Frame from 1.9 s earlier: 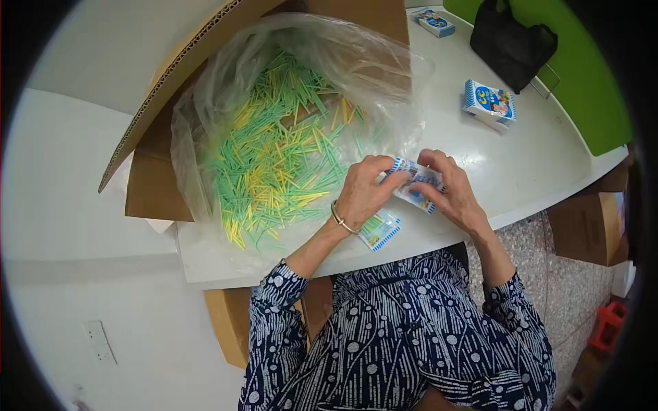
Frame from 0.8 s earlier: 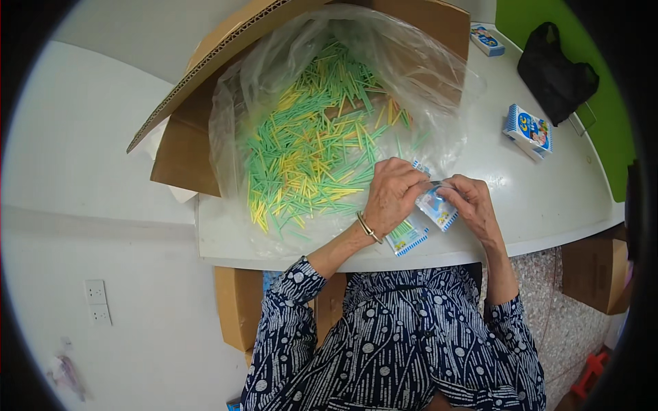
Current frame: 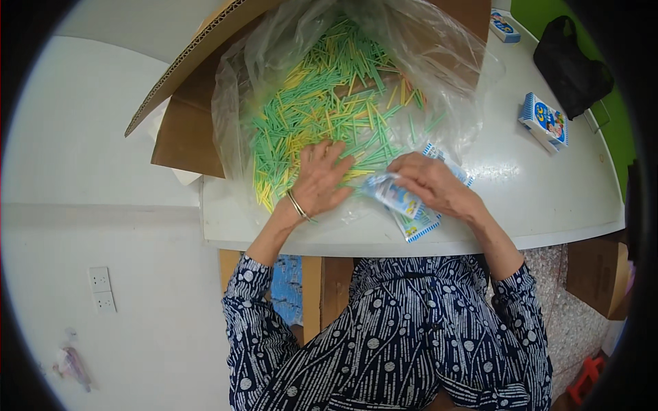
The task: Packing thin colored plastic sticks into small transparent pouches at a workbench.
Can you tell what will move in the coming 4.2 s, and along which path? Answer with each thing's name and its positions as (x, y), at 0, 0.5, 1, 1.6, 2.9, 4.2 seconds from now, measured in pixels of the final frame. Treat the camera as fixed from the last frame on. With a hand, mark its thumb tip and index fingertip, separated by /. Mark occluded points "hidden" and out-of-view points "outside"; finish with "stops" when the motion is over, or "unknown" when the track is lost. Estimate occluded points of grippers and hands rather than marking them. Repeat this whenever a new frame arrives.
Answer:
clear pouch with blue striped ends: (395, 194) (383, 212) (383, 212) (381, 211) (380, 205) (405, 160)
bunch of green and yellow plastic sticks: hidden hidden hidden hidden (341, 122) (360, 124)
left hand: (349, 188)/(350, 160) (351, 171)/(350, 148) (338, 145)/(324, 111) (320, 134)/(315, 120) (351, 123)/(347, 122) (347, 101)/(375, 111)
right hand: (399, 185)/(395, 176) (385, 205)/(380, 193) (385, 205)/(378, 193) (384, 202)/(379, 193) (384, 197)/(381, 189) (413, 160)/(405, 168)

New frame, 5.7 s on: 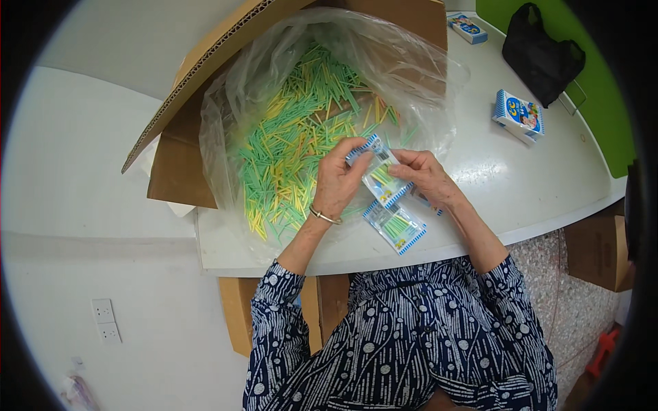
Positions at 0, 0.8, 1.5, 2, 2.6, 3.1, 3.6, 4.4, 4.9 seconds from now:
clear pouch with blue striped ends: (380, 172) (399, 170) (397, 179) (394, 191) (399, 198) (399, 217) (394, 222) stops
clear pouch with blue striped ends: (427, 199) (427, 199) (427, 199) (427, 199) (427, 199) (423, 183) (411, 191) (380, 196) (368, 179)
left hand: (370, 159)/(368, 145) (353, 172)/(350, 159) (332, 173)/(327, 155) (370, 163)/(371, 152) (392, 180)/(393, 174) (388, 202)/(380, 187) (413, 184)/(406, 170) (376, 185)/(375, 181) (303, 167)/(291, 148)
right hand: (389, 166)/(378, 165) (403, 180)/(402, 186) (401, 184)/(404, 197) (399, 199)/(400, 207) (402, 203)/(400, 206) (432, 192)/(438, 177) (427, 191)/(429, 175) (396, 186)/(406, 195) (388, 174)/(400, 185)

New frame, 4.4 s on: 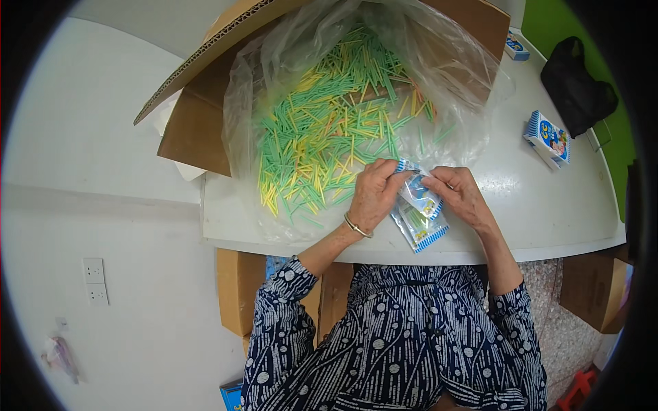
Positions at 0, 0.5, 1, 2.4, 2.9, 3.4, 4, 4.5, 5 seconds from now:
clear pouch with blue striped ends: (419, 190) (406, 171) (407, 171) (404, 108) (412, 146) (415, 159) (422, 147) (438, 137) (429, 141)
bunch of green and yellow plastic sticks: hidden hidden hidden (367, 117) (352, 93) (381, 109) hidden hidden hidden
left hand: (403, 178)/(402, 174) (327, 146)/(318, 125) (319, 123)/(319, 112) (378, 108)/(384, 107) (355, 81)/(371, 89) (393, 107)/(408, 119) (370, 114)/(377, 109) (376, 149)/(370, 142) (358, 137)/(355, 135)
right hand: (425, 183)/(433, 194) (417, 169)/(426, 182) (417, 170)/(424, 183) (411, 109)/(401, 109) (423, 142)/(419, 151) (424, 155)/(416, 163) (435, 148)/(423, 148) (452, 134)/(439, 138) (444, 141)/(432, 143)

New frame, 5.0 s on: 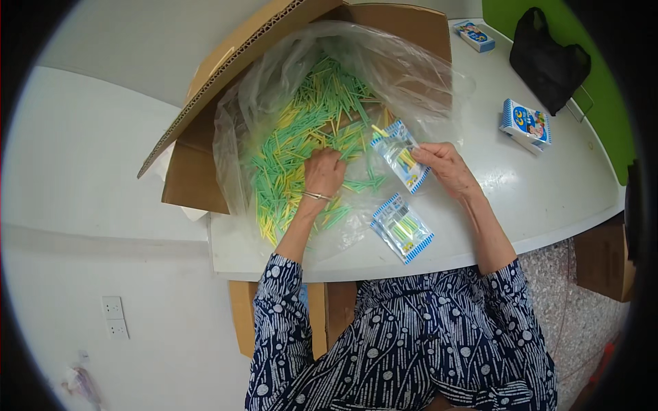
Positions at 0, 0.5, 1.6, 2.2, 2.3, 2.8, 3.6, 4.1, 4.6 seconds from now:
clear pouch with blue striped ends: (402, 156) (394, 169) (386, 166) (397, 185) (402, 189) (407, 222) stops
left hand: (340, 162)/(338, 161) (337, 158)/(332, 161) (375, 157)/(370, 128) (395, 186)/(387, 152) (398, 190)/(391, 156) (412, 212)/(407, 185) (387, 235)/(366, 211) (404, 238)/(382, 211) (405, 219)/(395, 197)
right hand: (417, 153)/(406, 157) (407, 164)/(401, 173) (401, 166)/(387, 162) (407, 200)/(398, 194) (409, 201)/(400, 196) (409, 232)/(407, 232) (418, 218)/(429, 209) (411, 225)/(414, 201) (412, 221)/(413, 193)

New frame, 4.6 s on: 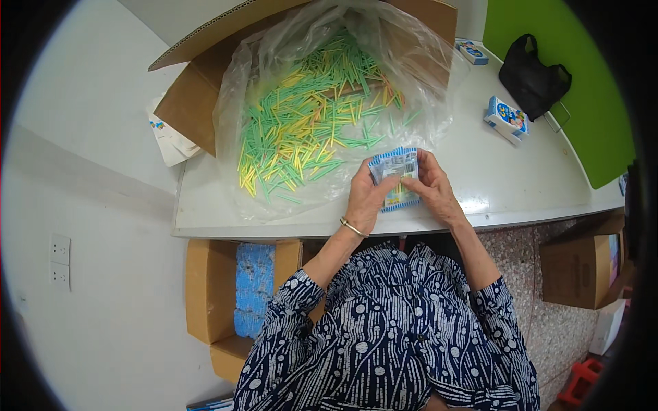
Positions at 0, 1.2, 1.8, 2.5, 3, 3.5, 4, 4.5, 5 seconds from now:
clear pouch with blue striped ends: (396, 179) (219, 256) (276, 330) hidden hidden hidden hidden hidden hidden
stack of empty blue-and-white printed pouches: (507, 117) (507, 117) (507, 117) (507, 117) (507, 117) (504, 123) (480, 132) (463, 150) (506, 175)
left hand: (397, 177)/(387, 159) (212, 260)/(204, 252) (270, 331)/(260, 324) (299, 328)/(298, 325) (270, 282)/(272, 268) (289, 270)/(283, 264) (470, 148)/(468, 132) (450, 148)/(448, 145) (496, 165)/(492, 162)
right hand: (404, 178)/(406, 156) (411, 197)/(411, 157) (425, 179)/(424, 149) (428, 192)/(427, 155) (475, 132)/(491, 108) (505, 146)/(508, 114) (475, 162)/(485, 122) (466, 173)/(471, 141) (503, 207)/(517, 171)

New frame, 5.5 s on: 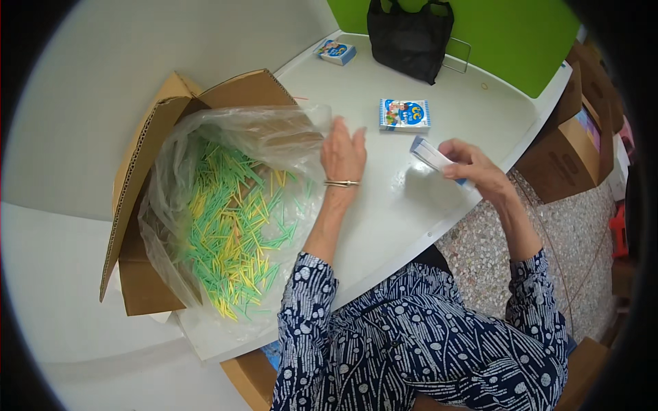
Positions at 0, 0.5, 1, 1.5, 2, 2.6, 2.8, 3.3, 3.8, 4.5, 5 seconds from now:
stack of empty blue-and-white printed pouches: (437, 160) (413, 178) (395, 153) (402, 164) (399, 167) (386, 199) (364, 205) (345, 206) (365, 215) (355, 201) (354, 210)
left hand: (364, 134)/(356, 129) (404, 153)/(396, 151) (390, 142)/(370, 140) (398, 154)/(385, 151) (384, 155)/(375, 156) (381, 188)/(354, 168) (372, 194)/(350, 178) (320, 205)/(316, 198) (352, 196)/(339, 190) (433, 229)/(392, 186) (458, 272)/(446, 224)
right hand: (443, 171)/(442, 152) (429, 145)/(399, 168) (398, 133)/(400, 138) (422, 132)/(412, 147) (428, 133)/(420, 151) (386, 167)/(378, 156) (361, 147)/(360, 142) (359, 205)/(357, 199) (367, 207)/(363, 201) (376, 195)/(372, 191) (366, 200)/(363, 199)

